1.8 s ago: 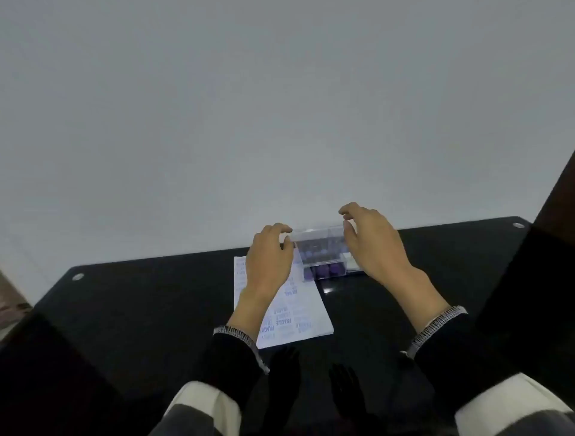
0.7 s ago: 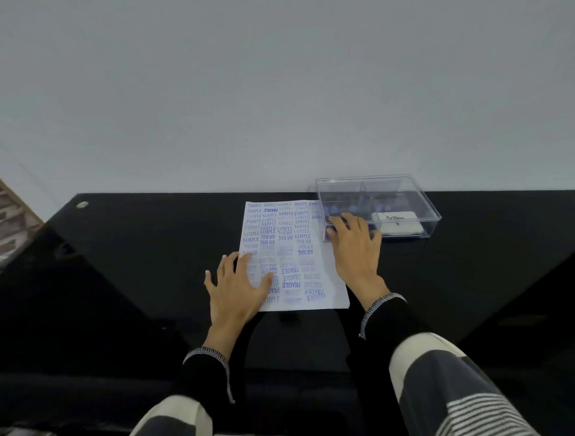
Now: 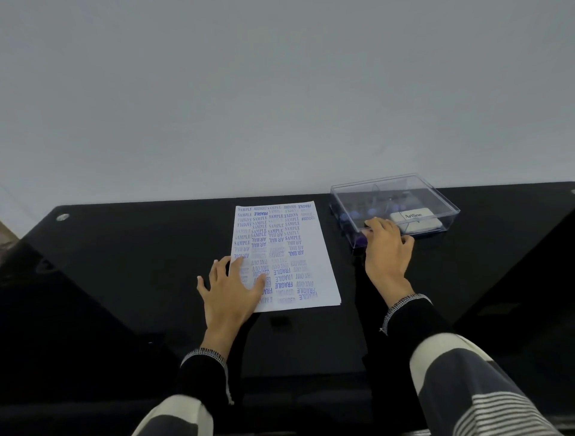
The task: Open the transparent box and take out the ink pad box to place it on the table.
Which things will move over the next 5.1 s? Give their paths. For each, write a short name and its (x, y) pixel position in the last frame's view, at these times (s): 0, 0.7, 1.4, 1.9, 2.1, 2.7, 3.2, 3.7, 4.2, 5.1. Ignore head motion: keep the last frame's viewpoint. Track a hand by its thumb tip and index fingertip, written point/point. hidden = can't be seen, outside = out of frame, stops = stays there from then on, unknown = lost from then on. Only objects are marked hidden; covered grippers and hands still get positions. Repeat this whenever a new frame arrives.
transparent plastic box: (392, 220) (411, 239) (411, 239) (411, 239) (411, 239) (411, 239) (413, 237) (421, 248) (416, 247) (426, 261)
transparent box lid: (394, 201) (402, 212) (413, 221) (421, 217) (416, 207) (389, 196) (386, 196) (386, 196) (386, 196) (386, 205)
left hand: (262, 272)/(239, 255) (262, 273)/(239, 255) (261, 274)/(238, 256) (260, 276)/(238, 259) (260, 275)/(239, 258) (261, 273)/(239, 257) (261, 274)/(239, 258) (261, 274)/(239, 258) (274, 243)/(252, 231) (340, 222)/(348, 214)
right hand: (371, 234)/(369, 226) (374, 242)/(373, 237) (383, 251)/(377, 249) (388, 234)/(380, 234) (381, 215)/(371, 217) (368, 211)/(360, 203) (355, 224)/(369, 216) (361, 231)/(369, 231) (384, 218)/(388, 198) (421, 236)/(418, 244)

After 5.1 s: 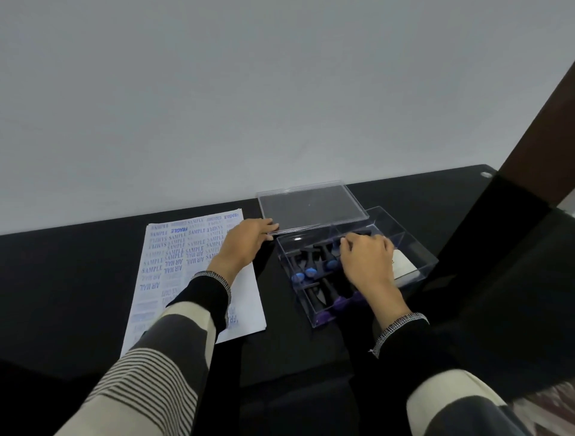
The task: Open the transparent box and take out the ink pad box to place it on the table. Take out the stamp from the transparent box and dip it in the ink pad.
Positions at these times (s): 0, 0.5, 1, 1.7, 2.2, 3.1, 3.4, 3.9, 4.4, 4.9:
transparent plastic box: (355, 263) (346, 252) (337, 255) stops
Artline ink pad: (402, 267) (402, 267) (388, 266) (354, 255) (296, 276) outside (332, 418) (365, 391) (362, 401) (362, 401)
left hand: (266, 231)/(275, 220) (248, 238)/(272, 211) (275, 222)/(281, 215) (265, 228)/(281, 216) (277, 266)/(257, 219) (297, 407)/(290, 336) (318, 409)/(301, 332) (369, 396)/(327, 326) (178, 325)/(176, 311) (178, 317)/(148, 310)
right hand: (347, 238)/(346, 246) (339, 227)/(338, 236) (352, 229)/(360, 222) (358, 244)/(374, 220) (321, 240)/(321, 221) (348, 316)/(333, 339) (369, 330)/(359, 338) (388, 330)/(377, 318) (334, 278)/(334, 268) (320, 270)/(336, 262)

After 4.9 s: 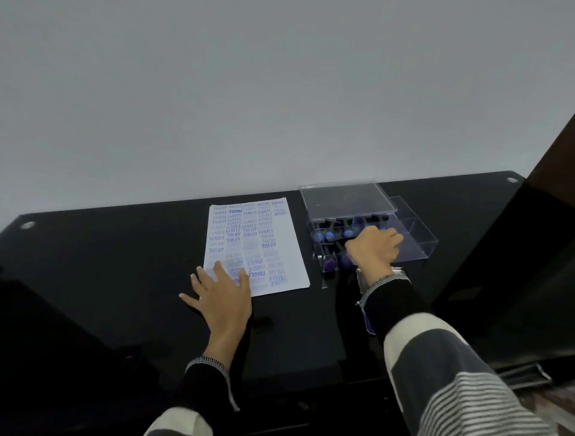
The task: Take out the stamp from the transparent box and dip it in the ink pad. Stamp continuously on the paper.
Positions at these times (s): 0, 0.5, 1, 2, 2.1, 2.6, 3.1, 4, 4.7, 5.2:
stamped white paper sheets: (253, 246) (253, 246) (257, 245) (258, 280) (259, 283) (258, 288) (259, 287) (259, 285) (262, 284) (271, 288)
purple-handled rubber stamp: (358, 255) (356, 256) (343, 226) (327, 275) (340, 280) (400, 290) (400, 284) (395, 294) (395, 294) (361, 291)
left hand: (242, 272)/(217, 266) (240, 273)/(218, 268) (234, 275)/(220, 268) (217, 312)/(209, 301) (217, 322)/(203, 308) (316, 307)/(311, 283) (299, 294)/(295, 277) (266, 291)/(250, 280) (234, 283)/(214, 273) (225, 287)/(216, 264)
right hand: (356, 244)/(369, 239) (352, 247)/(361, 238) (341, 225)/(351, 227) (319, 274)/(319, 278) (333, 279)/(334, 282) (398, 292)/(400, 294) (394, 286)/(397, 281) (388, 294)/(394, 305) (387, 292)/(393, 304) (344, 283)/(352, 285)

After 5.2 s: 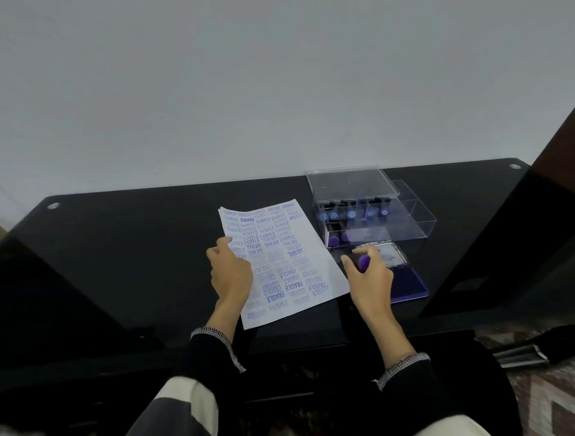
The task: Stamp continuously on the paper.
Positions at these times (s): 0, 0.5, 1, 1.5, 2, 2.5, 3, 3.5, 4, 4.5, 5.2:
stamped white paper sheets: (279, 262) (271, 276) (267, 276) (260, 280) stops
purple-handled rubber stamp: (362, 263) (323, 257) (296, 219) (287, 220) (283, 224) (282, 224) (281, 224) (281, 224) (287, 219) (304, 214) (327, 212)
left hand: (237, 259)/(228, 239) (234, 273)/(223, 256) (230, 273)/(218, 258) (228, 264)/(222, 247) (234, 256)/(225, 246) (234, 256)/(225, 246) (234, 256)/(225, 246) (233, 257)/(225, 246) (234, 256)/(226, 246) (234, 256)/(226, 246) (240, 255)/(238, 240)
right hand: (347, 255)/(353, 257) (319, 255)/(323, 253) (290, 214)/(295, 215) (280, 215)/(289, 217) (276, 221)/(285, 222) (276, 223)/(285, 225) (277, 224)/(284, 224) (278, 224)/(284, 224) (281, 216)/(288, 218) (296, 208)/(301, 214) (318, 208)/(319, 209)

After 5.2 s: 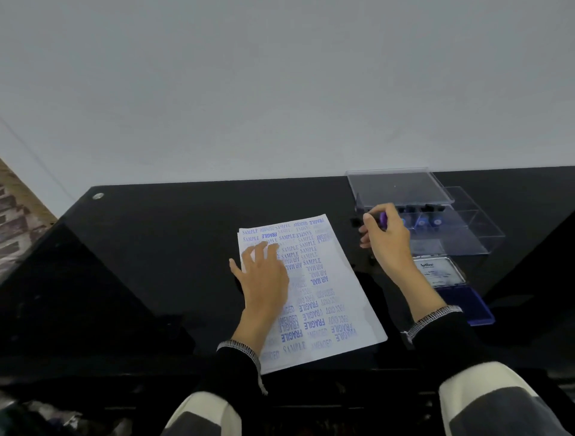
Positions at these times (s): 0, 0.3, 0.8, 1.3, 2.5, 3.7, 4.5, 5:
purple-handled rubber stamp: (379, 220) (453, 257) (452, 278) (445, 282) (445, 282) (333, 233) (325, 234) (325, 236)
left hand: (279, 260)/(277, 244) (343, 270)/(336, 253) (346, 274)/(337, 256) (347, 274)/(337, 257) (347, 274)/(337, 257) (301, 265)/(290, 247) stops
right hand: (368, 215)/(369, 216) (445, 251)/(450, 264) (441, 278)/(454, 283) (439, 282)/(448, 283) (442, 282)/(450, 283) (324, 228)/(333, 230) (318, 230)/(328, 227) (318, 234)/(327, 229)

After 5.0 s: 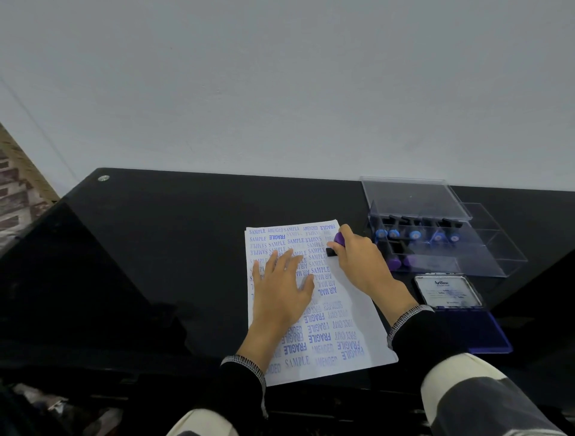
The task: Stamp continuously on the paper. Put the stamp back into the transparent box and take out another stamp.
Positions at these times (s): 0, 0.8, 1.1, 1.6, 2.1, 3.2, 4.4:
purple-handled rubber stamp: (338, 243) (335, 238) (335, 240) (338, 241) (390, 221) (451, 232) (428, 254)
right hand: (331, 240)/(340, 236) (329, 236)/(336, 229) (331, 238)/(338, 229) (333, 239)/(340, 237) (404, 216)/(397, 219) (458, 226)/(462, 227) (432, 248)/(435, 234)

